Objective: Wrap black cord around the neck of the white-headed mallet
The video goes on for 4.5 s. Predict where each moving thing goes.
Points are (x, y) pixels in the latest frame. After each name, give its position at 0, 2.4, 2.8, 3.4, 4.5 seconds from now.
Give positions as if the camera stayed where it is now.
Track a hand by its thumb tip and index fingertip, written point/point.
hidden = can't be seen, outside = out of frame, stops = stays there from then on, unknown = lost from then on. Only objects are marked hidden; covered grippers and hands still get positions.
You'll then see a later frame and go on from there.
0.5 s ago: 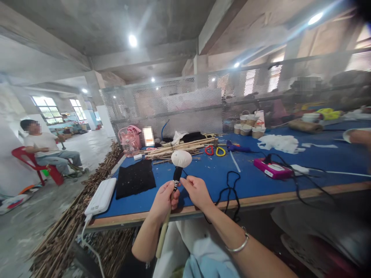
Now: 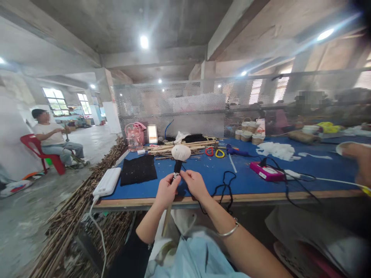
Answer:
right hand: (181, 171)/(187, 181) (180, 172)/(176, 174) (181, 172)/(182, 176) (181, 172)/(182, 174) (180, 170)/(182, 173)

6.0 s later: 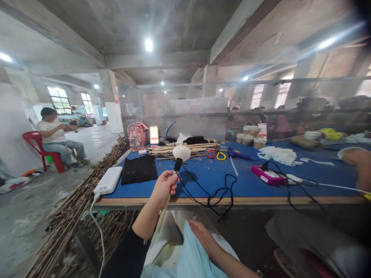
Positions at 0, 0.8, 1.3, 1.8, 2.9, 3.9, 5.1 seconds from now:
black cord: (219, 195) (227, 189) (227, 184) (226, 187) (229, 188) stops
left hand: (178, 175)/(174, 175) (180, 175)/(177, 173) (183, 174)/(180, 174) (181, 173)/(177, 174) (184, 175)/(182, 177) (183, 179)/(183, 179) (180, 175)/(177, 175)
right hand: (185, 226)/(188, 242) (179, 177)/(178, 178) (200, 165)/(199, 164) (181, 170)/(183, 177) (182, 171)/(181, 177) (182, 172)/(183, 174) (182, 173)/(185, 177)

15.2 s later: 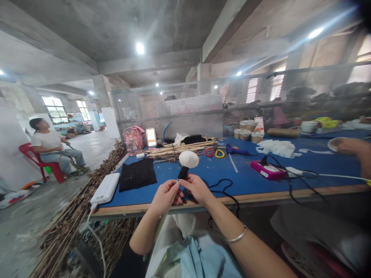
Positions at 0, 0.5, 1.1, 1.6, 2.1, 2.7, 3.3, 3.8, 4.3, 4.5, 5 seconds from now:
white-headed wooden mallet: (183, 175) (176, 175) (179, 182) (181, 185) (184, 188) (185, 190) (186, 192) (185, 190) (186, 192) (188, 195) (180, 186)
left hand: (181, 184)/(182, 185) (175, 184)/(177, 185) (180, 196)/(178, 190) (178, 201)/(177, 189) (179, 207)/(179, 191) (181, 209)/(180, 193) (180, 211)/(179, 194) (183, 209)/(181, 197) (181, 208)/(180, 208) (179, 209)/(187, 206) (181, 199)/(177, 190)
right hand: (178, 181)/(180, 181) (179, 182)/(180, 188) (188, 192)/(184, 195) (190, 204)/(182, 204) (196, 208)/(187, 206) (197, 209)/(192, 206) (201, 211)/(194, 207) (198, 214)/(191, 210) (192, 201)/(189, 197) (192, 204)/(182, 202) (181, 196)/(177, 193)

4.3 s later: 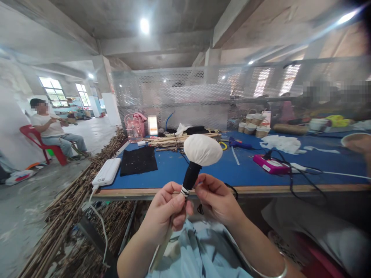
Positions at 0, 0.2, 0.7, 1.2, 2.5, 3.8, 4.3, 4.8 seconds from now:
white-headed wooden mallet: (190, 178) (192, 182) (183, 173) (178, 172) (184, 178) (187, 168) (182, 168) (178, 168)
black cord: (232, 188) (228, 185) (226, 184) (227, 184) (228, 184) stops
left hand: (184, 194)/(183, 194) (182, 194)/(190, 193) (183, 185)/(179, 177) (178, 182)/(181, 184) (178, 185)/(190, 188) (167, 175)/(165, 165) (182, 185)/(177, 175) (179, 179)/(181, 185)
right hand: (196, 188)/(191, 184) (196, 190)/(184, 188) (184, 183)/(179, 179) (184, 186)/(179, 190) (186, 187)/(178, 179) (186, 170)/(178, 169) (180, 172)/(174, 169) (181, 176)/(183, 182)

